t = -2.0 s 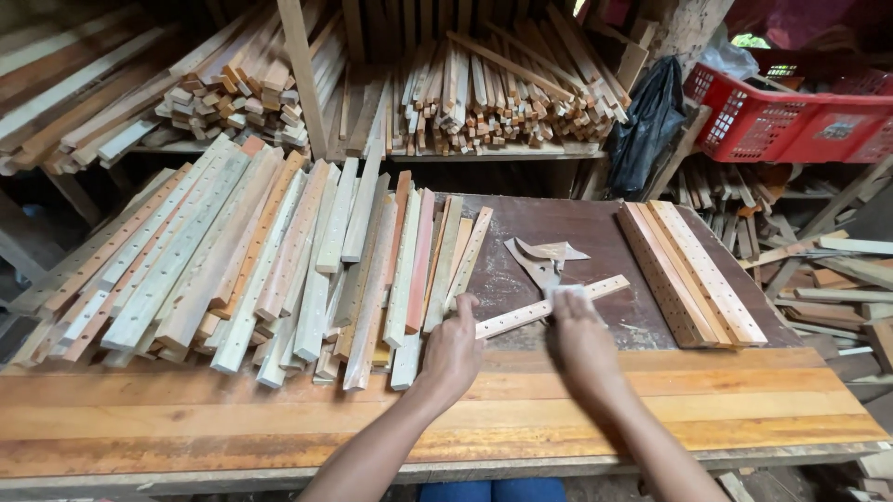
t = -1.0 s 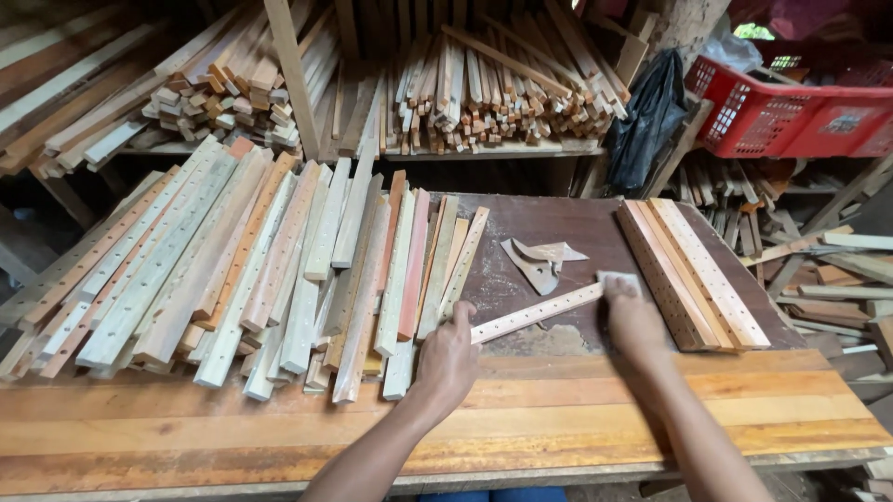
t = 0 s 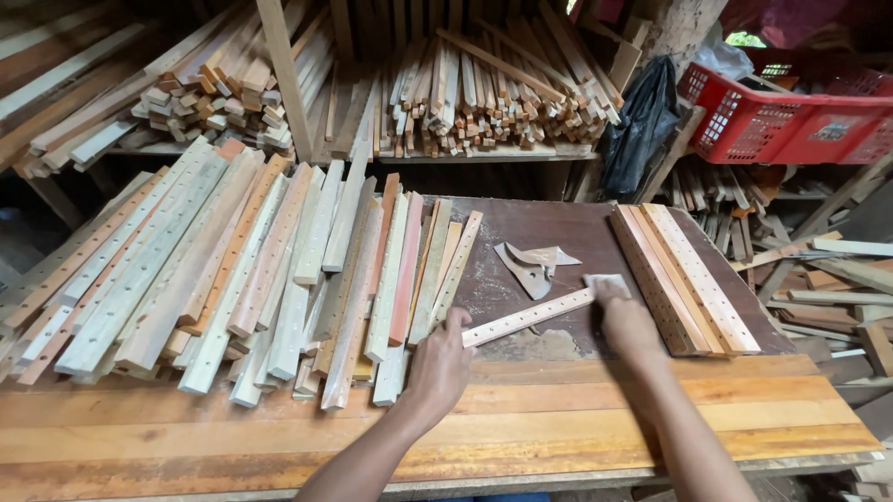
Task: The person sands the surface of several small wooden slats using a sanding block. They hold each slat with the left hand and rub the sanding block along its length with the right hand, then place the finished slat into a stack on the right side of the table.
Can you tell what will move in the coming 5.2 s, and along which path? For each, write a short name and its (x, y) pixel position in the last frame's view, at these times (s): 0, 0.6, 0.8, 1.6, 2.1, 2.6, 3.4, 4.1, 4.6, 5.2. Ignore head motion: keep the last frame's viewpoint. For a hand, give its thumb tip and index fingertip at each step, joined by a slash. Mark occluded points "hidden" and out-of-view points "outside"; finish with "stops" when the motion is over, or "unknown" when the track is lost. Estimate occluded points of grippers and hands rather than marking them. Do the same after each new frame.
folded sandpaper pad: (604, 284) (614, 281) (547, 298) (602, 281) (604, 280) (593, 280) (597, 288) (596, 290) (608, 287) (489, 336)
right hand: (600, 297)/(579, 291) (629, 314)/(607, 279) (553, 339)/(536, 304) (595, 316)/(577, 289) (612, 308)/(588, 277) (580, 296)/(568, 284) (620, 320)/(588, 285) (593, 318)/(574, 287) (617, 315)/(594, 285) (504, 366)/(490, 352)

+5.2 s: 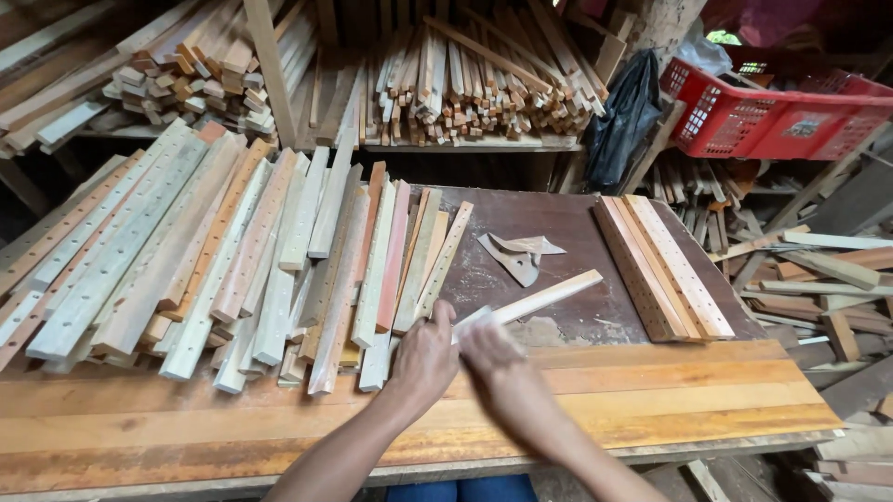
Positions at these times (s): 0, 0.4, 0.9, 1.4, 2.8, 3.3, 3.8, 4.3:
pale pinkish wooden slat with holes: (530, 304) (520, 307) (520, 308) (529, 304) (610, 312) (657, 262) (653, 255) (649, 252)
folded sandpaper pad: (476, 322) (521, 293) (536, 288) (505, 315) (643, 301) (684, 249) (685, 248) (675, 258)
left hand: (452, 346)/(451, 322) (455, 346)/(449, 322) (460, 348)/(449, 321) (459, 346)/(451, 324) (608, 362)/(602, 345) (686, 312)/(649, 281) (684, 314)/(663, 288) (679, 316)/(657, 273)
right hand: (490, 351)/(476, 338) (533, 321)/(519, 306) (546, 322)/(522, 295) (520, 327)/(493, 335) (634, 321)/(629, 298) (679, 263)/(677, 242) (684, 264)/(674, 250) (673, 268)/(665, 253)

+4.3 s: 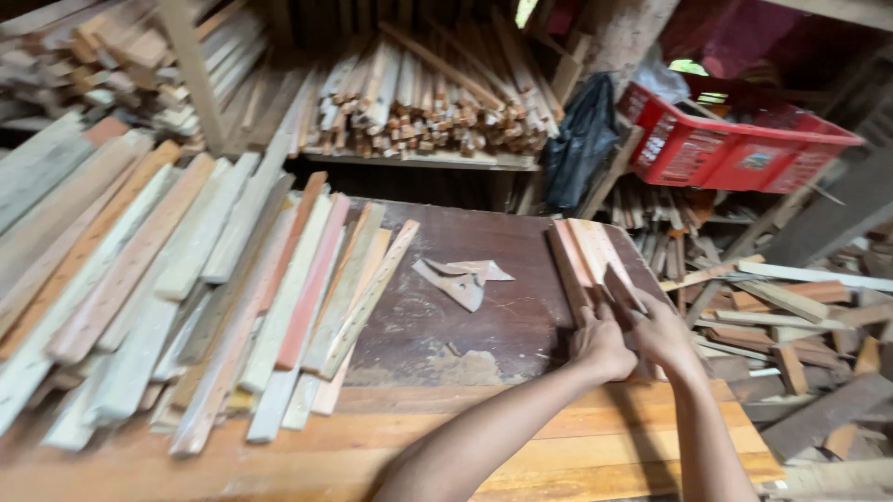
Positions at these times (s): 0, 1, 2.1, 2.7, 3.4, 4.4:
pale yellowish wooden slat with holes: (371, 294) (360, 287) (450, 315) (441, 318) stops
folded sandpaper pad: (621, 291) (392, 279) (399, 316) (503, 292) (374, 334) (390, 328)
left hand: (620, 357)/(602, 307) (352, 313)/(358, 302) (389, 354)/(382, 339) (382, 350)/(372, 326) (366, 356)/(355, 322) (374, 350)/(367, 339)
right hand: (619, 302)/(612, 286) (400, 286)/(400, 284) (395, 356)/(375, 330) (494, 320)/(482, 295) (378, 388)/(359, 339) (408, 385)/(378, 340)

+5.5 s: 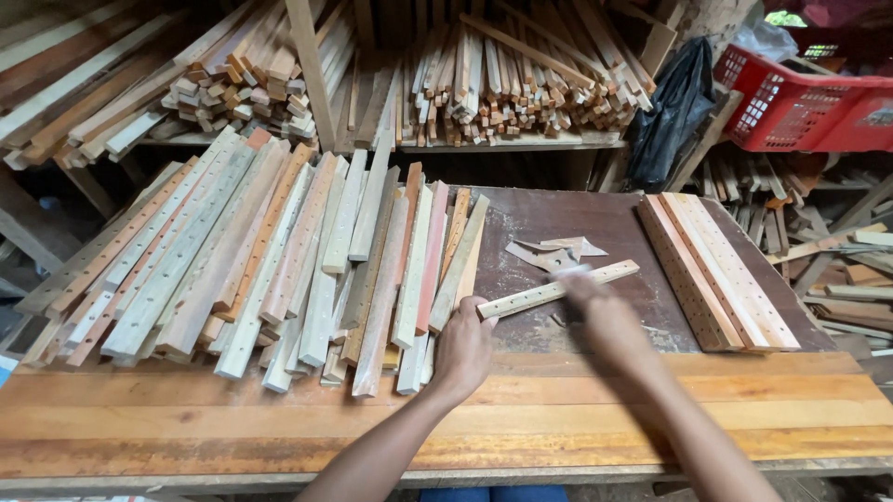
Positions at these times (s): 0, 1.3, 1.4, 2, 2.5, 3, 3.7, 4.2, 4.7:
folded sandpaper pad: (573, 275) (623, 269) (627, 265) (617, 269) (631, 264) (642, 262) (548, 287) (619, 269) (526, 304)
left hand: (491, 318)/(484, 308) (501, 317)/(487, 305) (498, 318)/(486, 303) (499, 321)/(481, 305) (500, 322)/(482, 307) (499, 324)/(482, 306) (498, 322)/(486, 304) (488, 322)/(504, 308) (495, 330)/(481, 300)
right hand: (572, 315)/(555, 294) (627, 302)/(606, 274) (629, 301)/(608, 268) (601, 295)/(580, 275) (626, 292)/(605, 265) (630, 288)/(611, 273) (562, 317)/(529, 296) (645, 316)/(608, 264) (536, 335)/(519, 310)

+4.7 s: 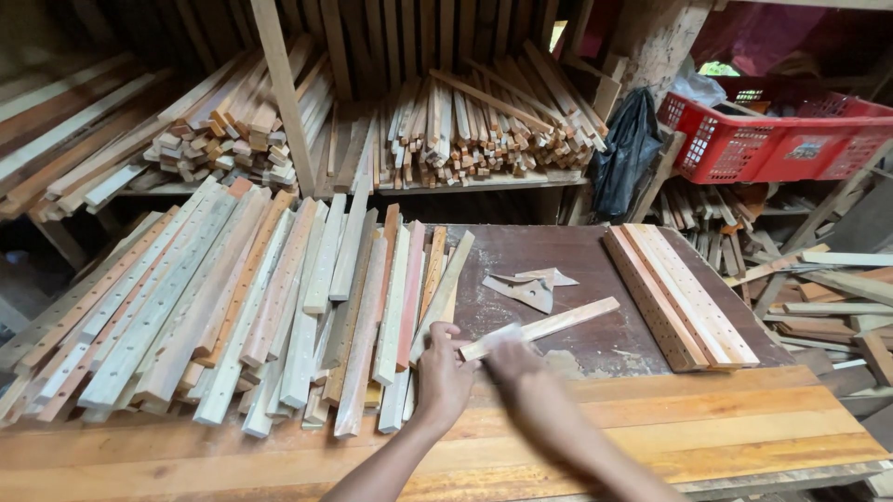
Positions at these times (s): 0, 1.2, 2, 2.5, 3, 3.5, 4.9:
folded sandpaper pad: (501, 336) (552, 311) (512, 327) (492, 344) (610, 297) (579, 302) (591, 298)
left hand: (473, 364)/(457, 335) (477, 364)/(457, 341) (474, 366)/(459, 342) (470, 362)/(462, 334) (486, 356)/(482, 342) (481, 359)/(465, 338) (478, 365)/(460, 341)
right hand: (512, 367)/(495, 343) (541, 345)/(530, 320) (532, 380)/(509, 338) (505, 380)/(487, 351) (623, 331)/(599, 296) (572, 336)/(553, 301) (575, 347)/(555, 321)

